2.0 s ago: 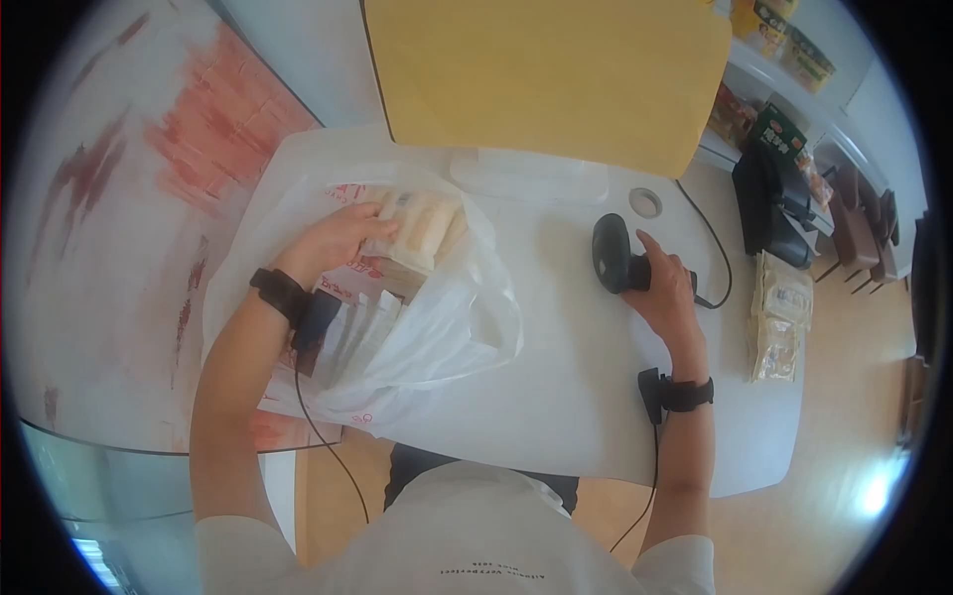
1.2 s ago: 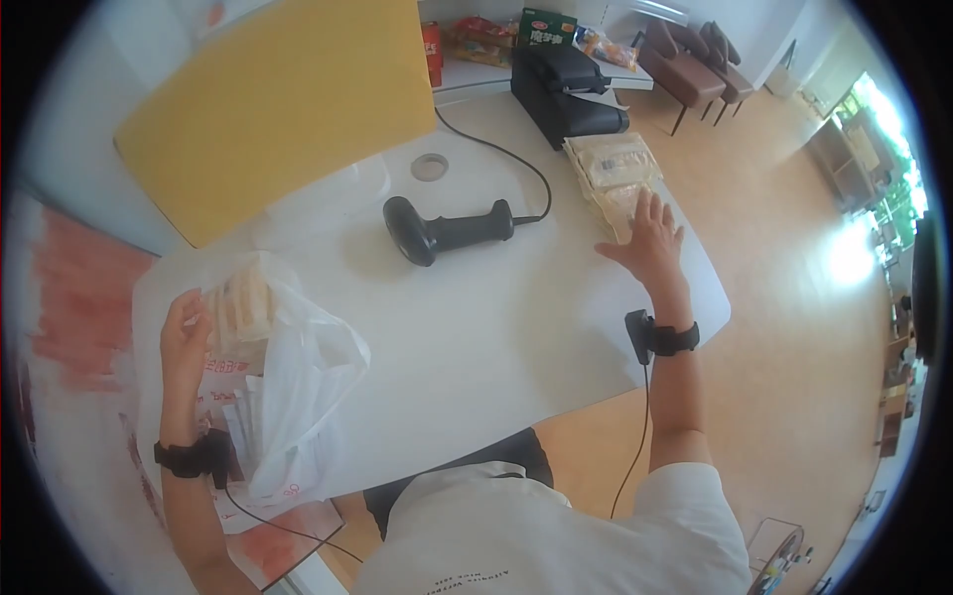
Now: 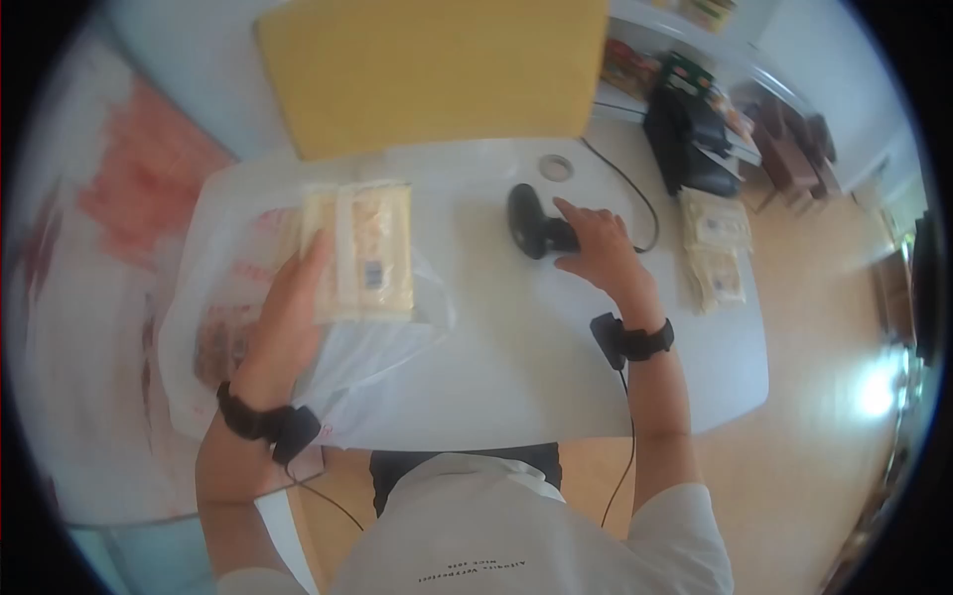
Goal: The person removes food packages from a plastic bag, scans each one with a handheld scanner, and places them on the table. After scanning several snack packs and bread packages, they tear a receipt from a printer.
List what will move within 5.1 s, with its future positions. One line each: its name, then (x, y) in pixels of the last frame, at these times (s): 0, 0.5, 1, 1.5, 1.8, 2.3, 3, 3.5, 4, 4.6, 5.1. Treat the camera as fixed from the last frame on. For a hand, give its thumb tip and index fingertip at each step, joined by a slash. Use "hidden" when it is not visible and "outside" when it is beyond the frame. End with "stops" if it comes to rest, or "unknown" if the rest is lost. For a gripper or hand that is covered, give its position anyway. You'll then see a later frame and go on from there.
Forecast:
black handheld barcode scanner: (548, 231) (533, 211) (500, 264) (500, 270) (503, 250) (541, 229) (541, 228) (560, 234) (560, 234) (560, 234) (546, 235)
pale yellow bread packet: (359, 253) (347, 217) (401, 196) (402, 198) (373, 212) (225, 275) (264, 238) (294, 236) stops
pale yellow bread packet: (718, 280) (718, 280) (718, 280) (718, 280) (718, 280) (718, 280) (718, 280) (718, 280) (696, 284) (557, 308) (398, 257)
left hand: (321, 239)/(346, 229) (320, 197)/(349, 203) (384, 182)/(400, 202) (388, 187)/(402, 205) (357, 197)/(377, 209) (220, 255)/(235, 253) (262, 247)/(248, 228) (240, 234)/(239, 231) (321, 241)/(328, 247) (527, 286)/(552, 286) (374, 247)/(389, 233)
right hand: (567, 257)/(562, 201) (539, 244)/(539, 207) (503, 294)/(504, 255) (508, 288)/(513, 261) (510, 281)/(507, 239) (550, 253)/(552, 189) (554, 254)/(553, 199) (605, 262)/(626, 208) (683, 316)/(715, 277) (572, 355)/(579, 281) (575, 268)/(579, 213)

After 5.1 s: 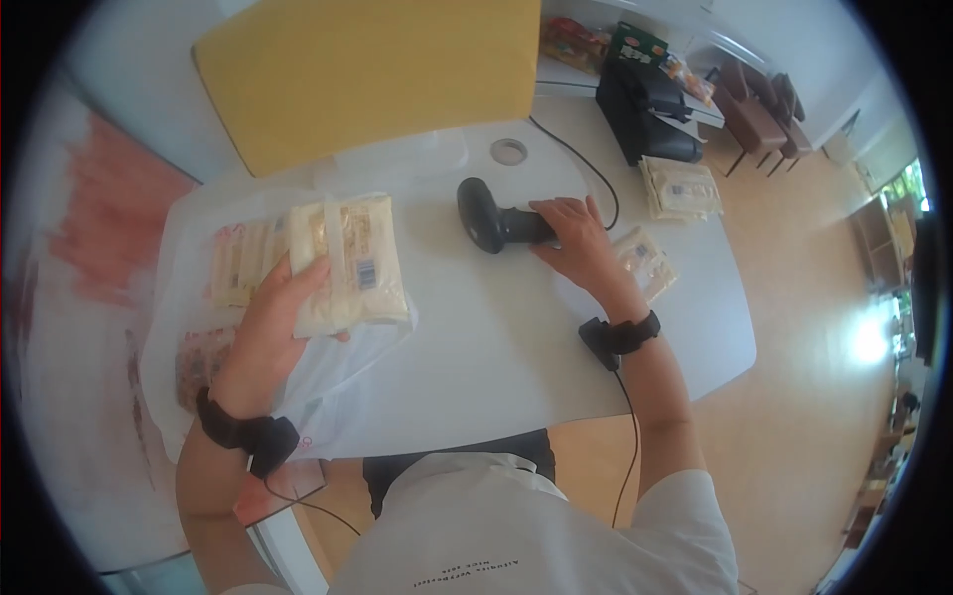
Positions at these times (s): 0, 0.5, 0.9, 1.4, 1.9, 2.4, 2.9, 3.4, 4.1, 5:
black handheld barcode scanner: (503, 222) (497, 207) (502, 194) (468, 241) (467, 235) (512, 215) (508, 214) (507, 216) (524, 220) (524, 220)
pale yellow bread packet: (348, 265) (333, 230) (341, 197) (368, 182) (363, 183) (207, 294) (226, 268) (242, 260) (225, 270) (225, 270)
pale yellow bread packet: (643, 265) (643, 265) (643, 265) (643, 265) (643, 265) (643, 265) (643, 265) (643, 265) (626, 280) (449, 344)
left hand: (322, 258)/(338, 242) (304, 210)/(323, 204) (315, 177)/(332, 179) (347, 168)/(355, 175) (337, 168)/(346, 177) (182, 279)/(194, 270) (211, 254)/(216, 244) (227, 266)/(194, 231) (268, 260)/(274, 250) (437, 350)/(450, 320)
right hand: (538, 252)/(535, 195) (515, 231)/(506, 197) (508, 228)/(503, 188) (477, 260)/(486, 238) (477, 259)/(478, 220) (525, 239)/(523, 166) (523, 241)/(521, 173) (521, 241)/(513, 181) (638, 293)/(662, 248) (491, 343)/(486, 327)

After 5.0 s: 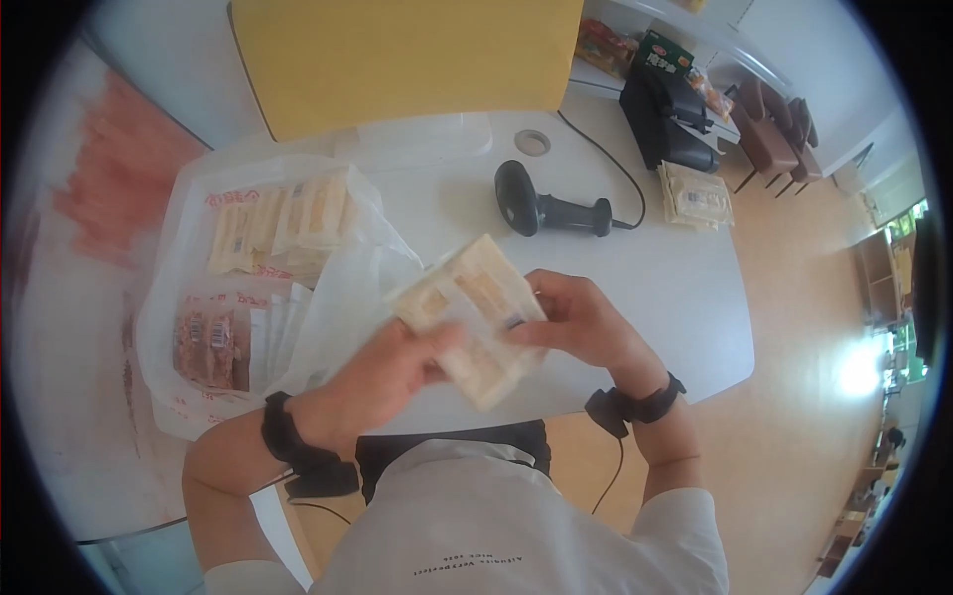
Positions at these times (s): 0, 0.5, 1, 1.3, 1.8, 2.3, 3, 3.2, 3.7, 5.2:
black handheld barcode scanner: (546, 208) (532, 204) (511, 186) (505, 209) (485, 234) (511, 212) (534, 205) (534, 208) (546, 212) (532, 208)
pale yellow bread packet: (472, 320) (325, 219) (338, 163) (366, 154) (384, 153) (300, 210) (235, 237) stops
long pale yellow bread packet: (695, 195) (695, 195) (695, 195) (695, 195) (695, 195) (695, 195) (695, 195) (695, 195) (695, 195) (319, 213)
left hand: (461, 324)/(471, 297) (313, 213)/(317, 189) (324, 144)/(329, 137) (354, 138)/(360, 130) (376, 141)/(378, 135) (283, 187)/(294, 181) (226, 220)/(212, 199) (230, 226)/(208, 207) (184, 218)/(187, 209) (271, 200)/(295, 191)
right hand: (513, 323)/(507, 307) (546, 236)/(540, 183) (524, 227)/(520, 190) (509, 244)/(506, 204) (502, 248)/(506, 228) (526, 244)/(524, 160) (542, 234)/(544, 175) (538, 233)/(537, 176) (638, 205)/(659, 165) (546, 246)/(538, 189)

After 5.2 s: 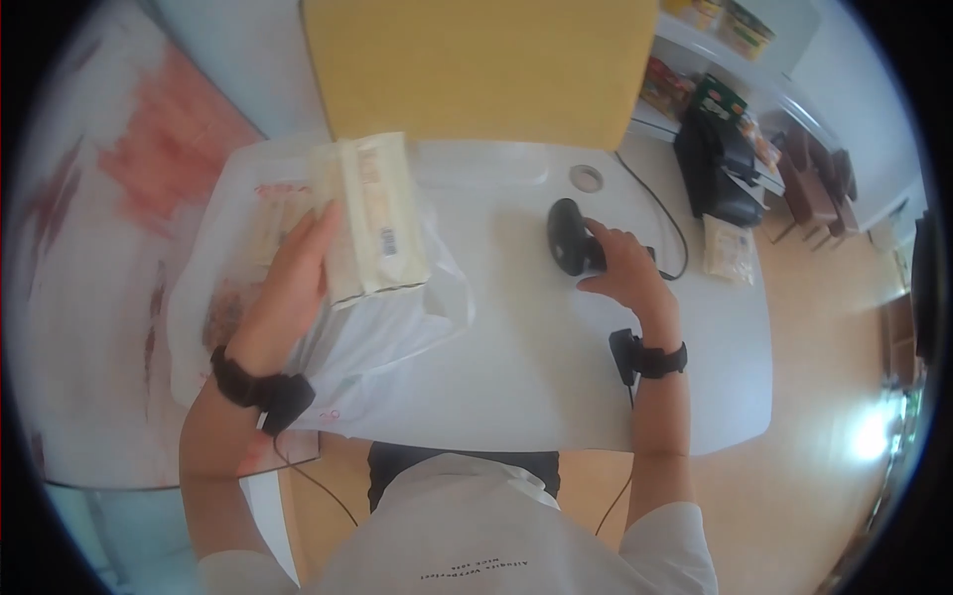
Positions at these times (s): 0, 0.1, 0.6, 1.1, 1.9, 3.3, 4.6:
black handheld barcode scanner: (579, 244) (578, 244) (622, 208) (559, 248) (568, 235) (594, 244) (589, 235)
long pale yellow bread packet: (369, 219) (376, 211) (415, 169) (449, 169) (391, 200) (284, 220) (275, 224)
pale yellow bread packet: (728, 248) (728, 248) (728, 248) (728, 248) (728, 248) (728, 248) (407, 250)
left hand: (329, 203)/(353, 196) (337, 194)/(361, 190) (393, 150)/(408, 155) (434, 154)/(440, 160) (350, 169)/(389, 177) (260, 236)/(255, 220) (369, 218)/(393, 221)
right hand: (589, 284)/(588, 227) (583, 277)/(586, 228) (616, 241)/(612, 232) (568, 283)/(574, 251) (570, 269)/(583, 186) (716, 286)/(737, 231) (600, 272)/(604, 212)

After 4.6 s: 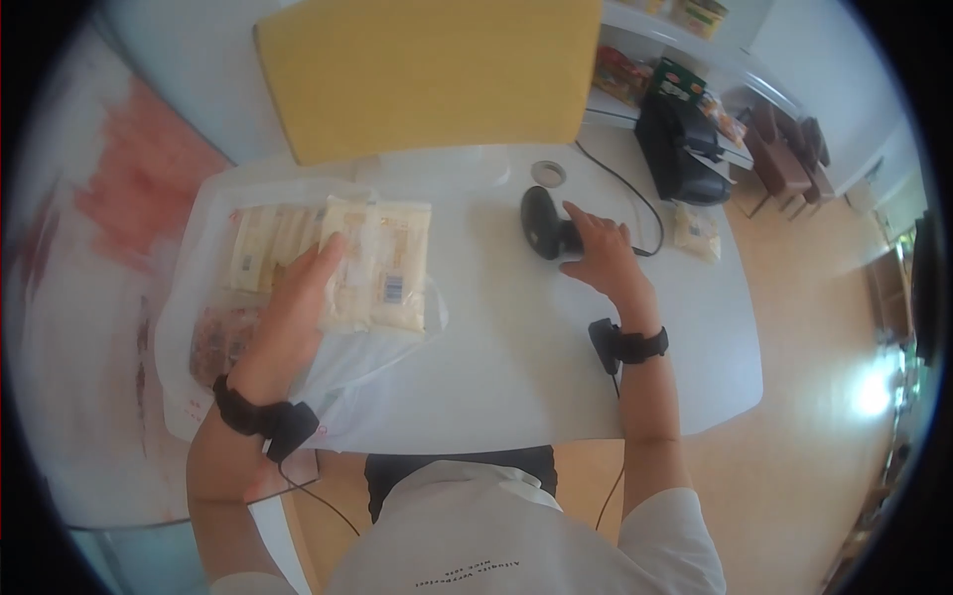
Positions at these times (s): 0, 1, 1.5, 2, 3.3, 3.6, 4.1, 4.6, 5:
black handheld barcode scanner: (557, 231) (494, 281) (510, 262) (543, 235) (554, 240) (554, 240) (554, 240) (537, 236) (523, 228)
pale yellow bread packet: (375, 265) (401, 205) (389, 208) (248, 278) (256, 248) stops
pale yellow bread packet: (695, 232) (695, 232) (695, 232) (695, 232) (689, 231) (687, 244) (421, 303) (327, 250) (354, 204)
left hand: (335, 238)/(360, 238) (379, 195)/(381, 194) (362, 198)/(368, 197) (225, 252)/(243, 250) (291, 246)/(293, 234) (388, 293)/(405, 291) (403, 306)/(427, 287) (308, 238)/(326, 229) (346, 199)/(350, 192)
right hand: (571, 265)/(569, 206) (498, 303)/(505, 278) (506, 285)/(511, 253) (553, 262)/(557, 197) (696, 256)/(693, 217) (691, 263)/(696, 238) (546, 307)/(539, 212) (553, 261)/(546, 225) (527, 265)/(520, 218)

